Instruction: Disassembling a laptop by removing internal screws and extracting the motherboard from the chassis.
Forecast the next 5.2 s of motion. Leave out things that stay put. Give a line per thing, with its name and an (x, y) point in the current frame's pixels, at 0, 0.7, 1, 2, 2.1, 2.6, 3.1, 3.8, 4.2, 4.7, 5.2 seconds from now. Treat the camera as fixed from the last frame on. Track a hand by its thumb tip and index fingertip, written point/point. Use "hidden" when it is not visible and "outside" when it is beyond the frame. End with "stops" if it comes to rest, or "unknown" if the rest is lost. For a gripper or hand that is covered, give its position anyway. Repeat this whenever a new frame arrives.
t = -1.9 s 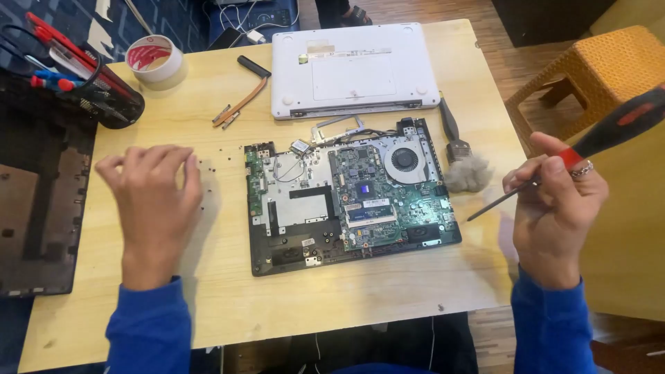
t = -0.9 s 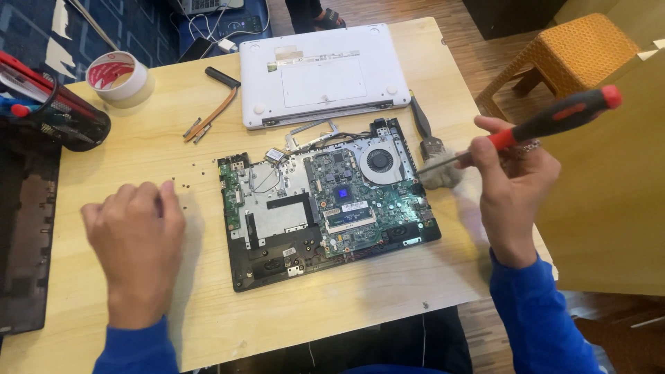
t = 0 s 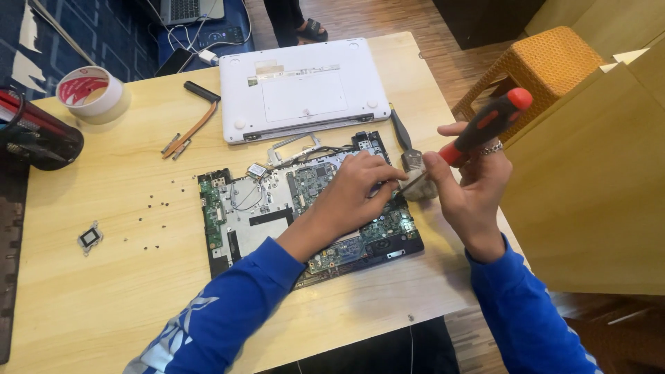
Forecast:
red and black screwdriver: (459, 148) (455, 152) (455, 152) (457, 153) (458, 152) (451, 150) (449, 152) (429, 144) (439, 143) (436, 144) (441, 146)
left hand: (395, 184)/(407, 178) (394, 184)/(401, 169) (394, 184)/(401, 169) (394, 185)/(400, 169) (394, 185)/(400, 169) (400, 188)/(406, 173) (409, 187)/(414, 186) stops
right hand: (427, 154)/(443, 131) (425, 153)/(441, 136) (424, 154)/(441, 137) (427, 157)/(441, 139) (429, 157)/(442, 140) (423, 159)/(431, 138) (412, 169)/(427, 137) (426, 154)/(413, 142) (423, 161)/(420, 136) (429, 155)/(425, 140) (451, 150)/(425, 146)

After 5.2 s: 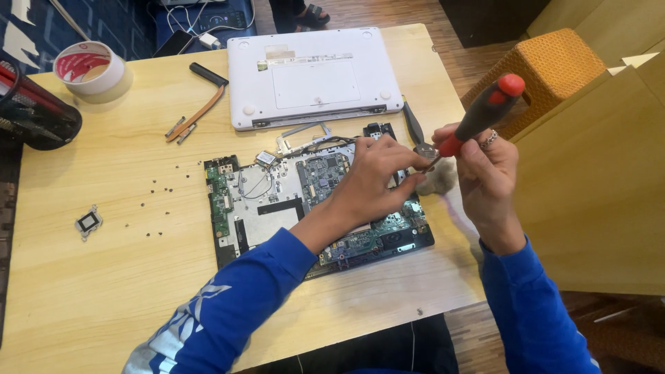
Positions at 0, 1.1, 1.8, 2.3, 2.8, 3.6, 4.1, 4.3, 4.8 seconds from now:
red and black screwdriver: (459, 137) (469, 129) (531, 124) (479, 104) (427, 106) (416, 137) (398, 145) (404, 148) (400, 139)
left hand: (424, 178)/(427, 169) (413, 168)/(420, 166) (390, 168)/(383, 168) (136, 245)/(132, 260) (141, 225)/(131, 248) (373, 178)/(382, 177) (379, 186)/(383, 182) (383, 185)/(384, 186) (382, 186)/(379, 175)
right hand: (470, 142)/(441, 137) (455, 144)/(454, 124) (532, 124)/(531, 113) (469, 102)/(472, 100) (409, 114)/(416, 102) (394, 150)/(400, 133) (384, 163)/(376, 150) (386, 166)/(382, 149) (377, 160)/(371, 146)

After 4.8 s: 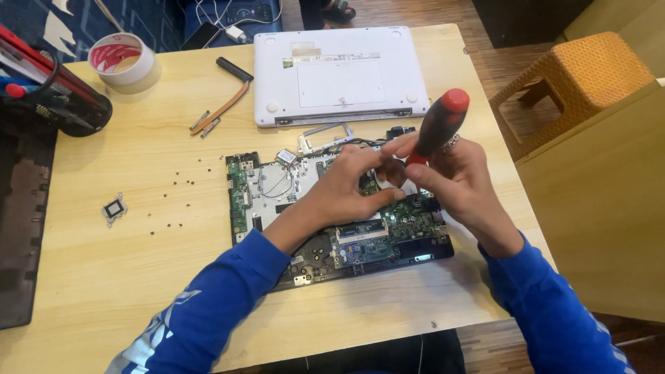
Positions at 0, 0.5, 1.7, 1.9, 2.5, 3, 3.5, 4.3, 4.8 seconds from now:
red and black screwdriver: (426, 148) (420, 147) (508, 112) (505, 117) (416, 182) (397, 169) (394, 160) (463, 133) (459, 135)
green motherboard: (378, 220) (378, 220) (378, 220) (378, 220) (378, 220) (378, 220) (363, 216) (369, 214) (374, 201)
left hand: (403, 194)/(400, 181) (406, 192)/(403, 186) (354, 197)/(342, 202) (197, 226)/(192, 255) (180, 234)/(165, 265) (342, 239)/(330, 208) (351, 241)/(330, 196) (326, 234)/(323, 200) (324, 228)/(321, 214)
right hand: (400, 168)/(395, 153) (421, 161)/(398, 147) (489, 118)/(480, 109) (486, 129)/(481, 129) (408, 199)/(428, 204) (389, 182)/(400, 185) (387, 172)/(398, 175) (444, 131)/(460, 144) (444, 139)/(455, 149)

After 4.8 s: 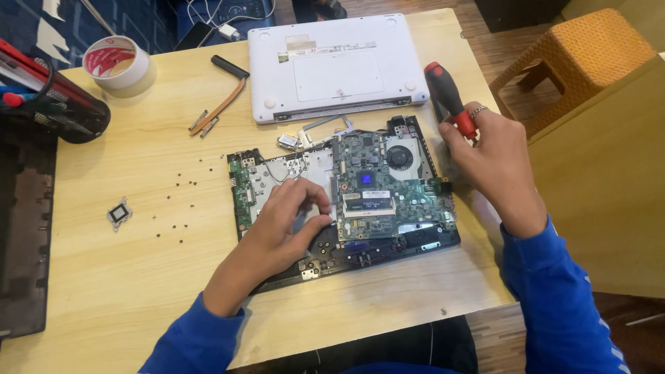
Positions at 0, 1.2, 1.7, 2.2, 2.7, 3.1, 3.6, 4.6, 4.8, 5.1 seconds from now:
red and black screwdriver: (462, 121) (445, 130) (446, 132) (445, 134) (445, 135) (467, 127) (457, 127) (453, 135) (440, 146) (423, 165)
green motherboard: (380, 191) (401, 221) (112, 105) (145, 101) (327, 69) (323, 78) (323, 78) hidden hidden hidden
silver metal frame bracket: (325, 128) (325, 128) (325, 128) (325, 128) (325, 128) (333, 128) (337, 131) (387, 223) (379, 225) (376, 224)
left hand: (331, 221)/(327, 208) (362, 219)/(351, 178) (64, 134)/(11, 136) (90, 114)/(43, 134) (286, 73)/(278, 61) (338, 143)/(320, 133) (335, 148)/(326, 136) (380, 246)/(364, 238) (365, 233)/(355, 217) (362, 248)/(357, 208)
right hand: (447, 126)/(459, 135) (429, 139)/(443, 144) (427, 140)/(448, 154) (429, 142)/(448, 157) (428, 143)/(446, 156) (448, 129)/(467, 151) (439, 128)/(462, 146) (430, 121)/(457, 146) (413, 145)/(448, 157) (405, 168)/(420, 165)

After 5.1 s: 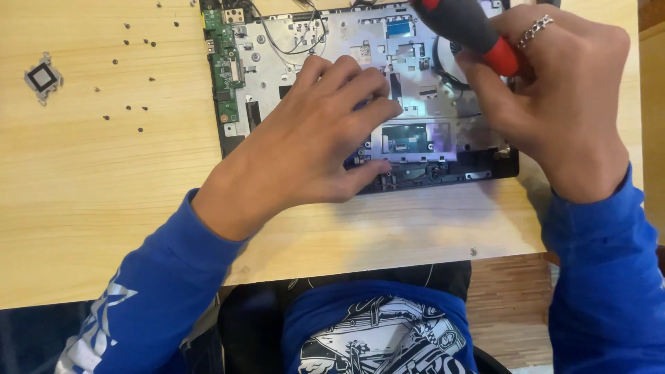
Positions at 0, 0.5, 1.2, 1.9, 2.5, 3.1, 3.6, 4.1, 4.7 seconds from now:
red and black screwdriver: (499, 56) (495, 68) (471, 104) (449, 106) (431, 149) (461, 127) (460, 121) (464, 110) (459, 111)
silver metal frame bracket: (410, 138) (409, 137) (401, 131) (389, 137) (380, 139) (383, 150) stops
left hand: (386, 168)/(391, 111) (378, 141)/(398, 114) (374, 120)/(398, 93) (346, 161)/(319, 164) (321, 194)/(317, 198) (324, 171)/(331, 141) (339, 166)/(337, 131) (336, 165)/(345, 132) (333, 164)/(347, 131)
right hand: (468, 58)/(494, 55) (458, 69)/(489, 56) (442, 100)/(448, 82) (414, 145)/(427, 85) (405, 173)/(399, 118) (436, 134)/(426, 108) (447, 136)/(433, 110) (447, 125)/(459, 115) (439, 130)/(443, 110)

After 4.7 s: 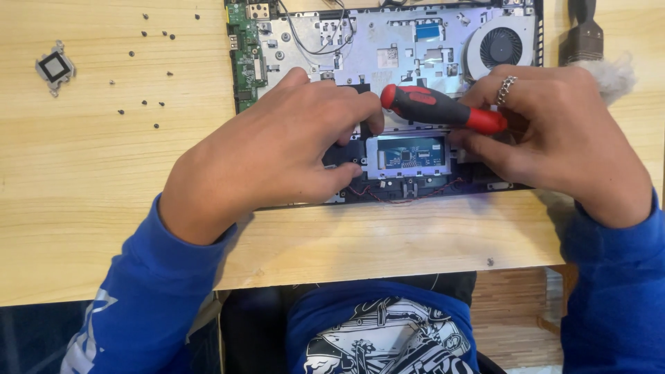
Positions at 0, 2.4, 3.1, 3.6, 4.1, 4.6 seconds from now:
red and black screwdriver: (483, 121) (426, 174) (604, 102) (604, 135) (583, 143) (588, 142)
silver metal frame bracket: (408, 155) (390, 159) (408, 155) stops
tiny black screw: hidden hidden (401, 68) (399, 73) (387, 83) (390, 80)
right hand: (461, 139)/(467, 118) (393, 172)/(399, 150) (591, 110)/(551, 78) (580, 140)/(544, 130) (559, 140)/(525, 137) (562, 145)/(529, 136)

